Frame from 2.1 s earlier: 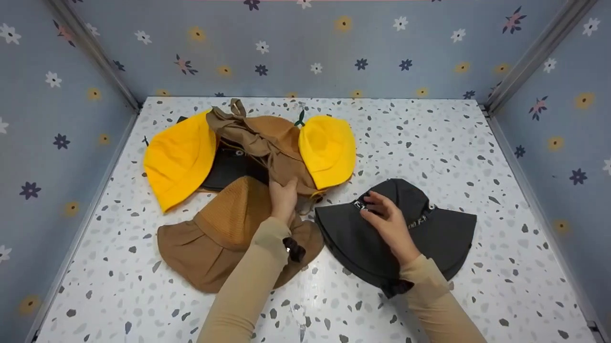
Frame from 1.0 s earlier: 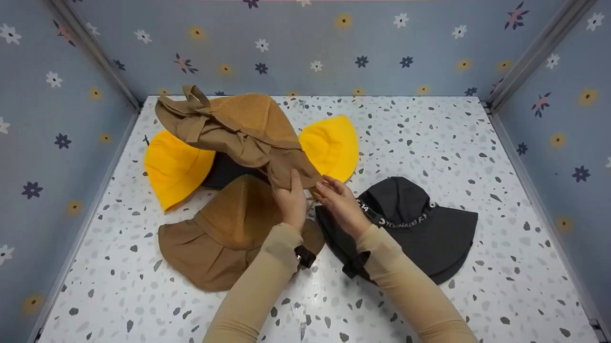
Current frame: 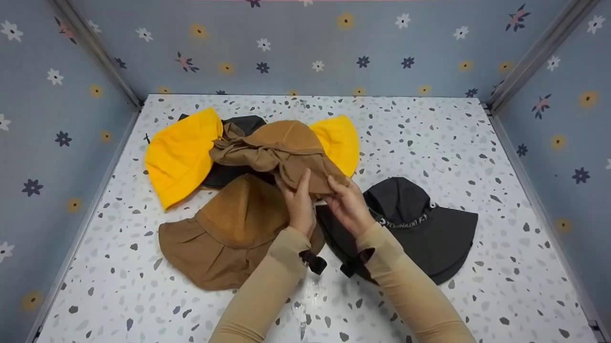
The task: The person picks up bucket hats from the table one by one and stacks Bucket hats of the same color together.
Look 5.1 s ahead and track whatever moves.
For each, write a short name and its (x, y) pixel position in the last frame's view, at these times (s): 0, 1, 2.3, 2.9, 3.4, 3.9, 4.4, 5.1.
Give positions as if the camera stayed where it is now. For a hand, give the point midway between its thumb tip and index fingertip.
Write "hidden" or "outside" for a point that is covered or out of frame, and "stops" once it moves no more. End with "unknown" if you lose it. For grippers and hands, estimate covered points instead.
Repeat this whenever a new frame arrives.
brown bucket hat with bow: (282, 156) (303, 151) (306, 149) (308, 149) (311, 153) (319, 155) (321, 155) (326, 155)
left hand: (286, 162) (282, 153) (297, 162) (304, 164) (299, 160) (286, 159) (280, 160) (279, 163)
right hand: (321, 168) (350, 168) (356, 166) (357, 168) (356, 168) (361, 168) (366, 169) (370, 170)

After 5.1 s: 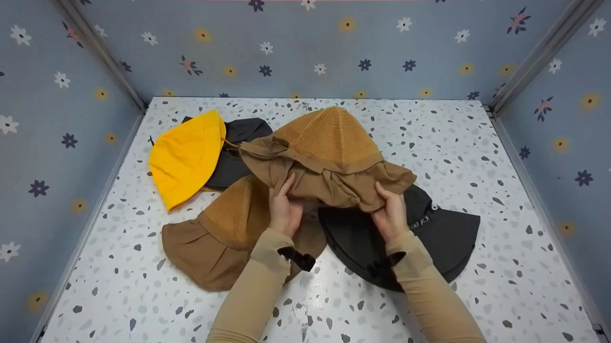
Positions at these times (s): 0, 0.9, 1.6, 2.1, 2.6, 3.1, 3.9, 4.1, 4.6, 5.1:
brown bucket hat with bow: (327, 157) (330, 163) (327, 167) (321, 172) (299, 181) (272, 192) (248, 212) (244, 215) (239, 225) (241, 227)
left hand: (281, 165) (262, 158) (242, 159) (229, 162) (207, 171) (177, 185) (147, 207) (144, 207) (142, 220) (147, 215)
right hand: (372, 172) (378, 172) (385, 169) (396, 165) (376, 173) (350, 183) (325, 204) (324, 205) (315, 215) (313, 218)

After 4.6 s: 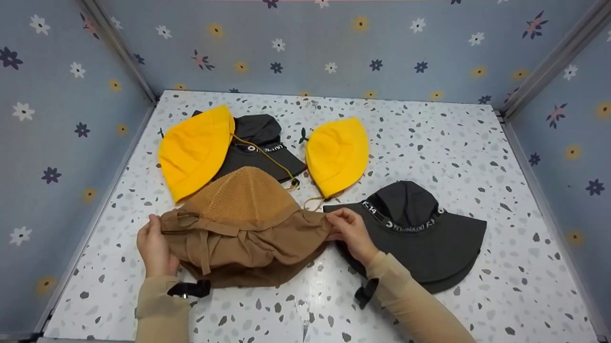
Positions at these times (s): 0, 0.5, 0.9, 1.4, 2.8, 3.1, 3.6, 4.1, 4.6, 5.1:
left hand: (150, 210) (155, 205) (193, 190) (246, 205) (251, 215) (251, 215) (256, 205) (288, 169) (309, 158) (316, 157)
right hand: (321, 213) (318, 216) (314, 213) (292, 220) (288, 233) (288, 233) (289, 233) (289, 234) (289, 232) (297, 244)

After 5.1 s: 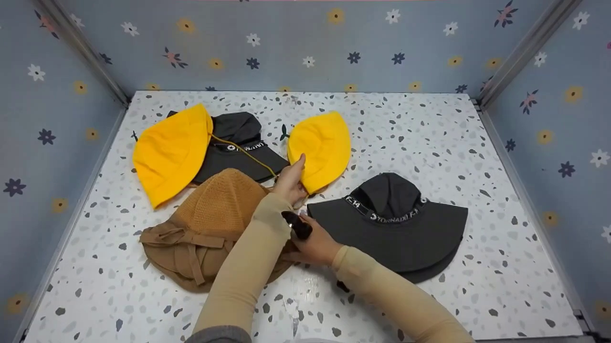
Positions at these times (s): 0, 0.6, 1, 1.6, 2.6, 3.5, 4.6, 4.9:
yellow bucket hat with sprout: (320, 150) (319, 149) (314, 146) (312, 147) (326, 156) (332, 152) stops
left hand: (298, 154) (299, 159) (294, 159) (289, 161) (291, 165) (287, 159) (291, 152) (286, 152)
right hand: (282, 243) (277, 238) (275, 231) (296, 217) (334, 156) (337, 157) (327, 163) (322, 163)

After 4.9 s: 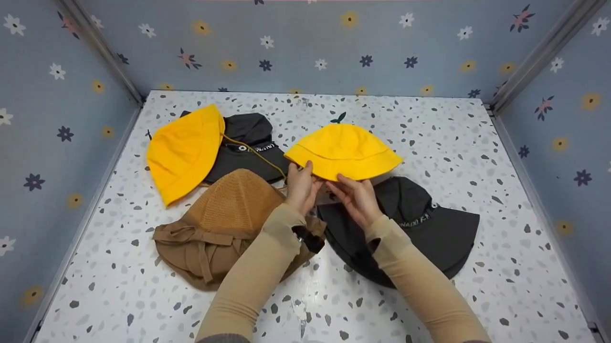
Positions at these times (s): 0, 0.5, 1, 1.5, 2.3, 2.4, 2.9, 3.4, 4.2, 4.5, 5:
yellow bucket hat with sprout: (343, 152) (334, 150) (330, 153) (331, 158) (332, 165) stops
left hand: (297, 153) (288, 153) (281, 155) (279, 159) (276, 167) (276, 166) (273, 159) (272, 152) (246, 132) (208, 130) (162, 160)
right hand: (333, 166) (342, 162) (350, 165) (345, 170) (348, 176) (349, 176) (349, 179) (349, 182) (360, 175) (358, 177) (356, 179)

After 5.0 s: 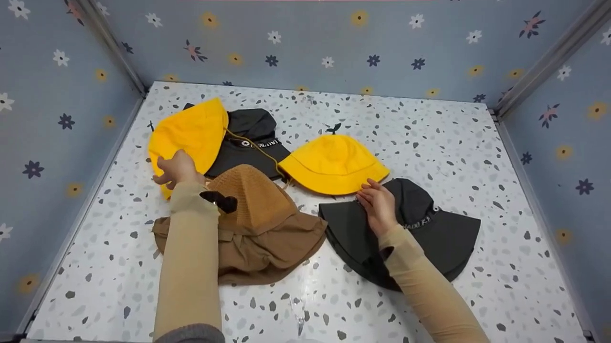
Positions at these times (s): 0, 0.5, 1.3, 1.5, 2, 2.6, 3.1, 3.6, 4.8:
yellow bucket hat with sprout: (188, 142) (189, 139) (191, 133) (192, 128) (200, 123) (201, 120) (215, 114) (251, 121) (291, 130)
right hand: (359, 179) (358, 180) (358, 180) (358, 180) (355, 179) (354, 178) (353, 177) (344, 170) (332, 151)

